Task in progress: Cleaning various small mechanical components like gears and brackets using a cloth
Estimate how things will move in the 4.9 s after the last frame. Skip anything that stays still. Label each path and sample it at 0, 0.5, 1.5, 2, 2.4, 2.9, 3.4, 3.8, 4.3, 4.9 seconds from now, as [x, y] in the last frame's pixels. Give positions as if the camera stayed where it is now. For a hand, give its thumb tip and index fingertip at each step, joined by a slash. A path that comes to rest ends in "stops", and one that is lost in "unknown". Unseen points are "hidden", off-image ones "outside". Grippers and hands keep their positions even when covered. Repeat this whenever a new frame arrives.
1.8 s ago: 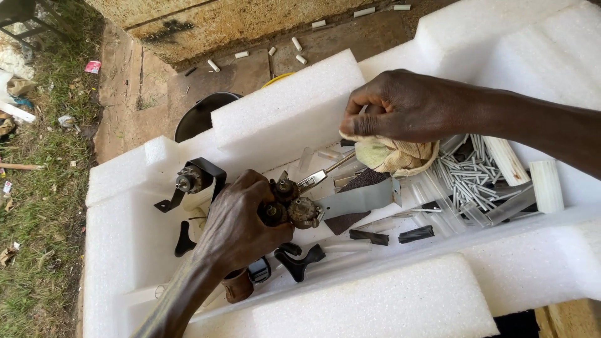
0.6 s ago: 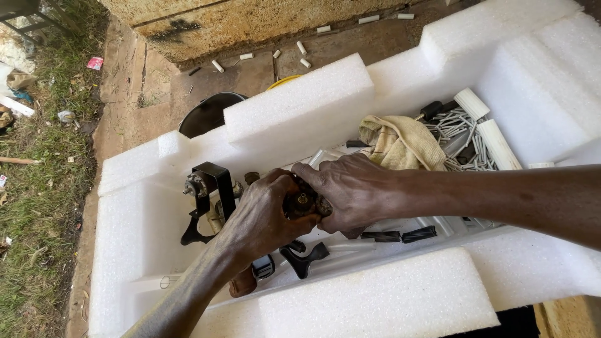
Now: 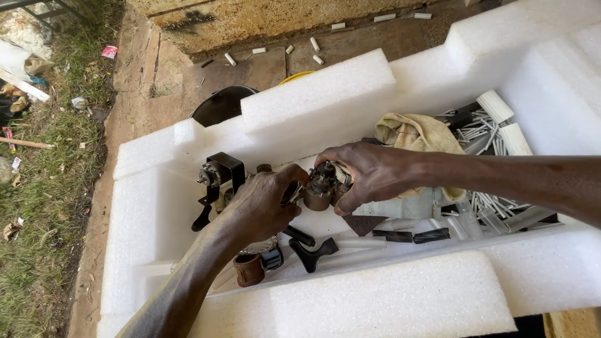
yellow striped cloth: [418, 136] [425, 180] [449, 145] [450, 147] [453, 148] [478, 142] [454, 157] [461, 175] [367, 163] [417, 143]
cluster of small round motors: [324, 185] [330, 165] [392, 91] [397, 95] [396, 99] [409, 103] [360, 127] [350, 137] [338, 163] [338, 163]
gold slotted metal strip: [297, 194] [305, 187] [295, 183] [301, 186] stops
grey metal plate: [399, 205] [384, 206] [414, 150] [419, 154] [423, 155] [442, 156] [413, 165] [409, 170] hidden hidden
left hand: [297, 210]/[304, 185] [296, 201]/[300, 185] [298, 218]/[296, 160] [281, 170]/[291, 153] [268, 202]/[296, 178] [288, 209]/[290, 195] [285, 209]/[292, 178] [284, 211]/[286, 189] [285, 213]/[281, 192] [289, 216]/[281, 185]
right hand: [335, 217]/[310, 170] [342, 192]/[324, 160] [418, 115]/[383, 108] [422, 121]/[386, 108] [421, 128]/[389, 108] [429, 124]/[410, 124] [362, 140]/[357, 140] [346, 122]/[379, 126] [335, 180]/[335, 188] [287, 204]/[300, 195]

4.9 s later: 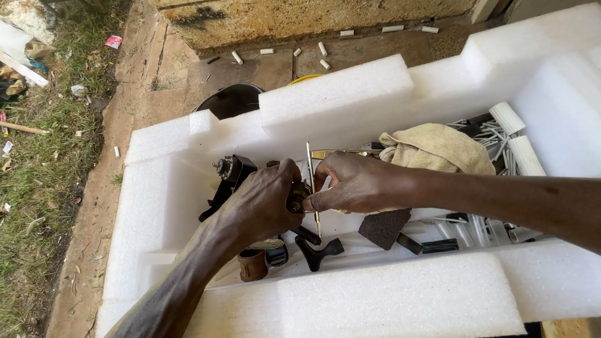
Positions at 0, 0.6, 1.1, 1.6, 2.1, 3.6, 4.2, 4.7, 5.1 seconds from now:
yellow striped cloth: [437, 150] [438, 171] [427, 181] [426, 180] [434, 208] [412, 178] [401, 208] [412, 179] [423, 175]
small round motor: [299, 198] [299, 204] [303, 207] [301, 206] [324, 166] hidden [368, 176] stops
gold slotted metal strip: [312, 183] [315, 191] [315, 190] [308, 198] [338, 142] hidden hidden [360, 198] [360, 198]
small motor with rusty blade: hidden hidden hidden hidden hidden [284, 194] [290, 198] [292, 199] [294, 217]
black bracket with motor: [233, 173] [233, 173] [233, 173] [233, 173] [233, 173] [233, 173] [233, 173] [249, 193] [259, 205]
left hand: [300, 216]/[293, 184] [282, 215]/[292, 189] [284, 205]/[301, 189] [288, 198]/[302, 177] [287, 192]/[299, 176] [292, 208]/[301, 163] [274, 198]/[294, 158] [274, 203]/[280, 198] [264, 179]/[268, 185]
right hand: [303, 203]/[313, 195] [310, 209]/[318, 211] [306, 219]/[311, 206] [312, 216]/[324, 198] [336, 186]/[343, 178] [294, 213]/[300, 179] [278, 220]/[288, 216] [282, 218]/[296, 207] [289, 242]/[303, 219]

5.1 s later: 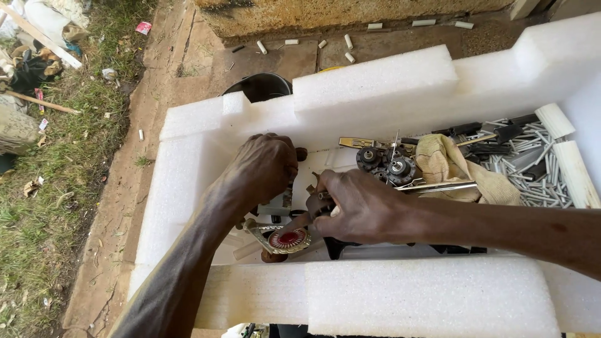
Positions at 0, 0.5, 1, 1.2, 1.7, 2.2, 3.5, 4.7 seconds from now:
yellow striped cloth: [455, 171] [452, 195] [465, 196] [483, 194] [454, 159] [439, 180] [448, 169] [436, 188]
small motor with rusty blade: [317, 205] [362, 133] [390, 125] [405, 117] [399, 135] [385, 144] [369, 114] [377, 127]
black bracket with motor: [280, 192] [281, 205] hidden hidden hidden hidden hidden hidden
left hand: [288, 166]/[291, 172] [295, 183]/[307, 173] [392, 134]/[388, 90] [395, 100]/[418, 102] [392, 145]/[400, 114] [403, 173]/[383, 93] [366, 117]/[371, 98] [374, 116]/[371, 150]
right hand: [312, 229]/[326, 208] [381, 142]/[382, 164] [411, 133]/[383, 152] [410, 121]/[383, 135] [442, 73]/[409, 80] [394, 137]/[387, 124] [417, 106]/[414, 119] [390, 139]/[422, 152]

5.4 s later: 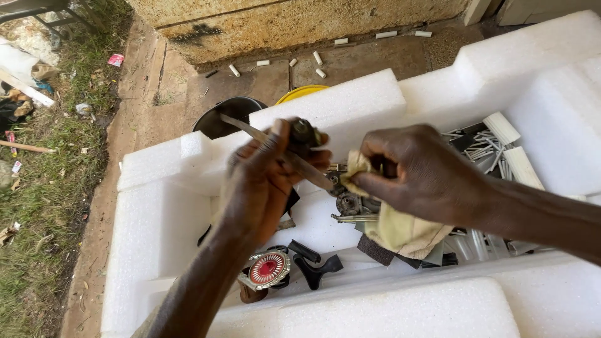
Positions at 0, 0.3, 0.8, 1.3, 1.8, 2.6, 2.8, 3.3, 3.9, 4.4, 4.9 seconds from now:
yellow striped cloth: [402, 223] [419, 195] [458, 184] [459, 190] [481, 143] [485, 142] [487, 144] [472, 148] [474, 145] [471, 152] [479, 157]
small motor with rusty blade: [297, 141] [252, 154] [231, 202] [241, 192] stops
thin metal pin: hidden [356, 185] [356, 185] hidden hidden [343, 190] [353, 193] [272, 180] hidden hidden hidden
left hand: [282, 127]/[308, 130] [262, 150]/[262, 167] [240, 201]/[236, 199] [326, 214]/[364, 176] [347, 209]/[362, 191] [348, 197]/[330, 193] [343, 189]/[329, 181] [236, 190]/[246, 207] [235, 161]/[234, 153] [360, 211]/[358, 172] [361, 224]/[361, 205]
right hand: [357, 182]/[361, 179] [376, 142]/[385, 148] [434, 130]/[450, 133] [415, 136]/[413, 144] [510, 43]/[494, 46] [504, 32]/[529, 19] [485, 27]/[467, 10] [460, 45]/[454, 29] [452, 50]/[492, 56] [449, 48]/[478, 52] [451, 48]/[461, 42]

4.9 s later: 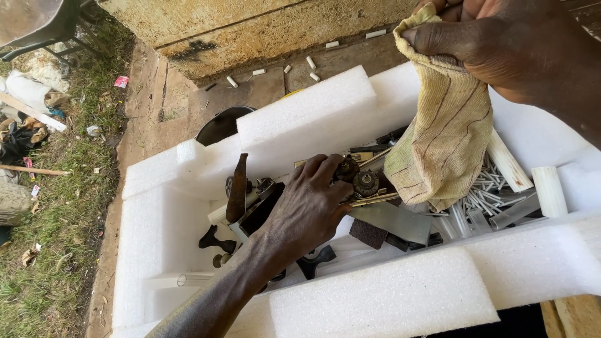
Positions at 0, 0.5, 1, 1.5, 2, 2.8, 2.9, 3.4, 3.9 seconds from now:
yellow striped cloth: [443, 131] [442, 131] [443, 121] [441, 121] [442, 127] [436, 141] [436, 140] [436, 137] [428, 149]
cluster of small round motors: [355, 178] [358, 178] [352, 166] [348, 168] [347, 171] [342, 189] [341, 185] [349, 186] [349, 186]
gold slotted metal strip: [374, 199] [377, 200] [366, 167] [363, 165] [366, 165] [327, 154] [321, 150] [269, 128] [287, 177]
grey metal plate: [394, 221] [394, 221] [375, 218] [373, 218] [371, 220] [376, 220] [376, 216] [390, 217] [390, 217]
left hand: [350, 209]/[348, 191] [355, 203]/[354, 205] [330, 179]/[334, 185] [328, 175]/[337, 175] [333, 174]/[338, 171] [318, 151]/[318, 151] [308, 145]/[310, 145] [231, 122]/[245, 118] [302, 140]/[305, 155]
right hand: [405, 34]/[413, 27] [405, 38]/[409, 31] [404, 43]/[408, 35] [400, 47]/[412, 48] [401, 52]/[414, 48] [395, 57]/[402, 53] [395, 58]/[400, 55] [393, 61]/[399, 58] [375, 80]/[383, 85]

